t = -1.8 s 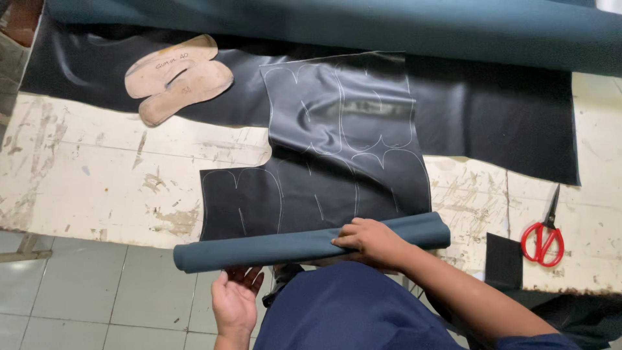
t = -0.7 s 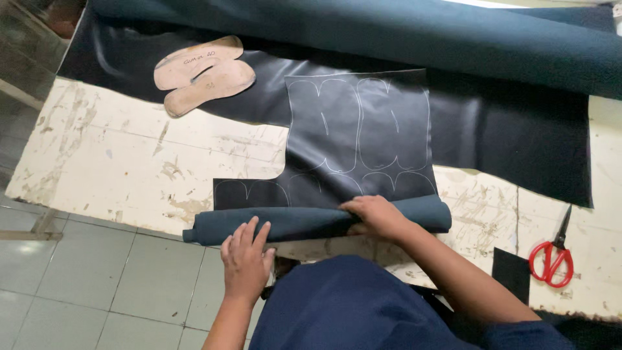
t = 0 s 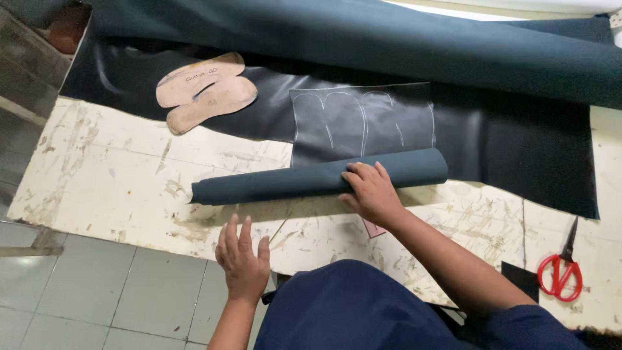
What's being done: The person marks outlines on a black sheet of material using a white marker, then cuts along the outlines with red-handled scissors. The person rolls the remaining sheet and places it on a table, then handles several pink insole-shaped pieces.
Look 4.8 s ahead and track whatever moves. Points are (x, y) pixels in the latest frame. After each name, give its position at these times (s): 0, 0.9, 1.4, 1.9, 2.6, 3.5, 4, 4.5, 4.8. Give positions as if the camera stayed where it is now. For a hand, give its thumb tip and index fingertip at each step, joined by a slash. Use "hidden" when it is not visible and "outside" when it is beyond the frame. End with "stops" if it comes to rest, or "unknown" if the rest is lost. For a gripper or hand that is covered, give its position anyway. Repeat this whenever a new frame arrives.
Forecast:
black sheet with blue-grey backing and white outlines: (326, 175) (334, 194) (333, 181) (333, 181) (243, 141) outside outside outside outside
narrow pink pattern strip: (372, 226) (372, 226) (372, 226) (372, 226) (362, 199) (333, 216) stops
thin gold marking pen: hidden hidden hidden hidden (376, 211) hidden hidden outside outside
left hand: (267, 241)/(248, 220) (256, 226)/(245, 210) (279, 210)/(268, 188) (338, 204)/(337, 166) (234, 222)/(224, 207) outside outside outside outside
right hand: (348, 195)/(346, 169) (352, 233)/(350, 225) (293, 243)/(287, 238) (327, 246)/(322, 236) (374, 227)/(376, 215) outside/(239, 338) outside outside outside

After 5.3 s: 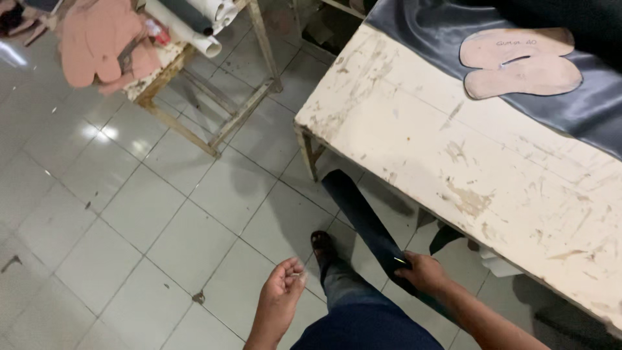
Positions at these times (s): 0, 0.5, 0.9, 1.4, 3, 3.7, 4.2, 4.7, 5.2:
black sheet with blue-grey backing and white outlines: (379, 238) (230, 169) (123, 91) (111, 42) (126, 49) (117, 51) (118, 52) (103, 55) (99, 52)
plain pink insole template marked 40: (89, 60) (89, 60) (89, 60) (89, 60) (99, 70) (86, 77) stops
thin gold marking pen: (400, 261) (293, 197) (366, 153) (436, 110) hidden (430, 123) (432, 127) (435, 124) (415, 105)
left hand: (306, 276)/(299, 262) (288, 206)/(294, 199) (156, 100)/(150, 101) (106, 28)/(94, 30) (89, 95)/(91, 98) (131, 75)/(115, 77) (155, 65)/(121, 79) (125, 63)/(108, 69) (129, 65)/(89, 56)
right hand: (396, 274)/(396, 258) (293, 203)/(289, 185) (365, 117)/(377, 111) (423, 112)/(436, 116) (420, 117)/(428, 121) (420, 121)/(435, 124) (422, 123)/(430, 131) (423, 129)/(430, 131) (410, 106)/(416, 110)

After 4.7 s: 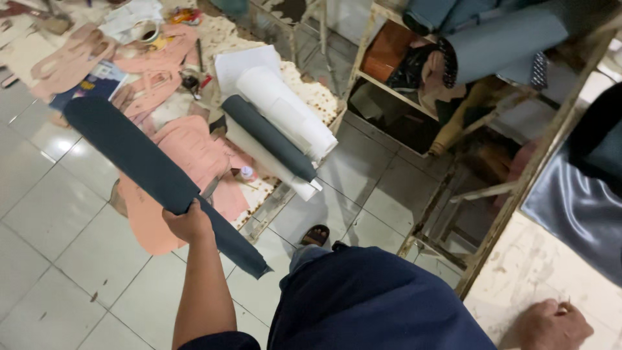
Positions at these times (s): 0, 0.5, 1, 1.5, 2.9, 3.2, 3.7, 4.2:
black sheet with blue-grey backing and white outlines: (163, 183) (161, 183) (160, 184) (145, 191) (113, 176) (179, 166) stops
plain pink insole template marked 40: (152, 216) (152, 216) (152, 216) (152, 216) (152, 216) (152, 216) (160, 188) (135, 197)
stack of worn insole templates: (190, 151) (190, 151) (190, 151) (190, 151) (169, 78) (288, 61) (443, 178) (501, 275)
pink printed double-insole piece: hidden hidden hidden hidden (168, 84) (281, 75) (439, 175) (495, 272)
thin gold marking pen: (564, 308) (563, 308) (397, 222) (257, 149) hidden hidden hidden hidden
left hand: (194, 197)/(171, 202) (200, 201)/(151, 191) (210, 194)/(155, 189) (181, 212)/(158, 210) (166, 205)/(156, 201) (210, 192)/(168, 183) (161, 202)/(155, 207) (138, 225)/(128, 209)
right hand: (550, 311)/(554, 311) (557, 308)/(562, 312) (525, 243)/(522, 242) (254, 162)/(261, 156) (204, 82)/(205, 78) (323, 75)/(322, 75) (485, 180)/(481, 180) (556, 327)/(545, 319)

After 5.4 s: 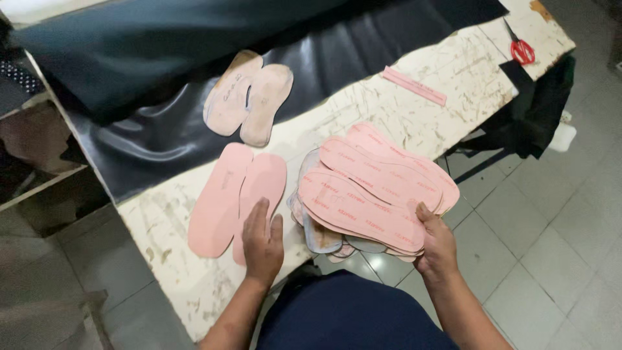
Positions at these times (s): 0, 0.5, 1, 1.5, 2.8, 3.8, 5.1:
plain pink insole template marked 40: (236, 201) (226, 209) stops
stack of worn insole templates: (364, 199) (335, 159) (321, 160) (319, 160) (319, 160) (319, 160) (316, 170)
pink printed double-insole piece: (367, 192) (369, 89) (383, 98) (400, 90) (406, 83) (395, 93) (381, 115)
pink printed double-insole piece: (403, 163) (363, 75) (364, 79) (366, 73) (366, 73) (366, 73) (362, 87)
thin gold marking pen: hidden hidden (378, 143) hidden (388, 125) hidden (372, 145)
left hand: (278, 217)/(266, 200) (289, 189)/(277, 179) (312, 198)/(284, 192) (311, 193)/(296, 191) (303, 198)/(294, 193) (300, 202)/(292, 196) (296, 207)/(282, 205)
right hand: (424, 205)/(410, 199) (379, 140)/(375, 146) (371, 149)/(367, 144) (373, 145)/(368, 144) (378, 136)/(374, 135) (380, 132)/(376, 129) (365, 157)/(362, 158)

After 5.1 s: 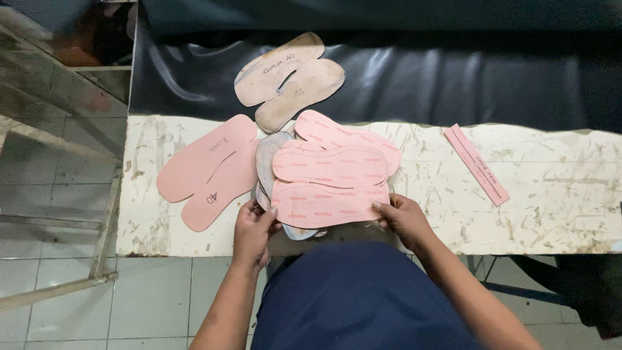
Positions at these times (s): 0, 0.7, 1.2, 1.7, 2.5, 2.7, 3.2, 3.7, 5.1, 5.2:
narrow pink pattern strip: (476, 165) (476, 165) (476, 165) (476, 165) (476, 165) (476, 165) (476, 165) (476, 165) (476, 176) (442, 177)
stack of worn insole templates: (316, 187) (313, 184) (316, 184) (317, 183) (318, 184) (318, 184) (317, 186) (310, 183) (299, 174) (299, 174)
pink printed double-insole piece: (329, 187) (362, 182) (483, 145) stops
pink printed double-insole piece: hidden hidden (350, 189) (349, 182) (456, 120) stops
pink printed double-insole piece: hidden hidden hidden hidden (347, 180) (354, 173) (445, 117) stops
pink printed double-insole piece: (348, 141) (364, 134) (371, 144) (371, 140) (370, 141) (366, 138) (361, 159) (421, 117) (440, 118) (440, 118)
thin gold marking pen: (393, 197) hidden hidden (421, 202) (418, 206) (426, 194) (445, 185) (466, 175) (486, 205) (475, 205)
left hand: (273, 209)/(267, 198) (301, 204)/(303, 195) (297, 205)/(300, 192) (299, 208)/(299, 193) (298, 205)/(300, 191) (299, 205)/(300, 190) (296, 206)/(297, 192) (288, 210)/(290, 196) (283, 203)/(255, 201) (283, 203)/(255, 202)
right hand: (377, 205)/(376, 204) (428, 193)/(428, 195) (426, 207)/(419, 208) (400, 208)/(410, 203) (406, 206)/(404, 202) (413, 196)/(410, 194) (417, 196)/(410, 197) (454, 179)/(444, 176) (474, 209)/(470, 206) (446, 209)/(441, 209)

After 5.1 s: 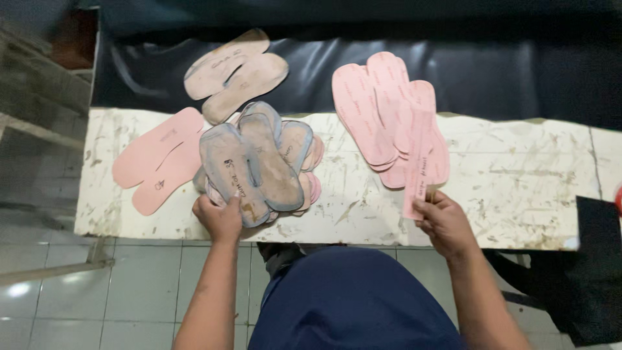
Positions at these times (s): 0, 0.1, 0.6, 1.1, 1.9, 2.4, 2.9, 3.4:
narrow pink pattern strip: (419, 165) (386, 167) (354, 171) (341, 184) (351, 181) (358, 173) (343, 170) (339, 172)
stack of worn insole templates: (256, 167) (254, 167) (274, 169) (288, 175) (313, 172) (294, 169) (294, 169) (296, 163)
thin gold marking pen: (431, 195) (420, 195) (368, 195) (358, 212) (352, 208) (365, 205) hidden hidden
left hand: (237, 195)/(210, 193) (235, 194)/(209, 193) (249, 199)/(243, 187) (245, 188)/(216, 164) (273, 230)/(282, 202) (247, 196)/(233, 178) (246, 180)/(243, 170) (264, 187)/(238, 162)
right hand: (419, 200)/(417, 197) (391, 200)/(388, 200) (355, 203)/(353, 202) (343, 215)/(344, 216) (338, 211)/(343, 221) (349, 205)/(351, 210) (344, 202)/(345, 202) (337, 201)/(338, 207)

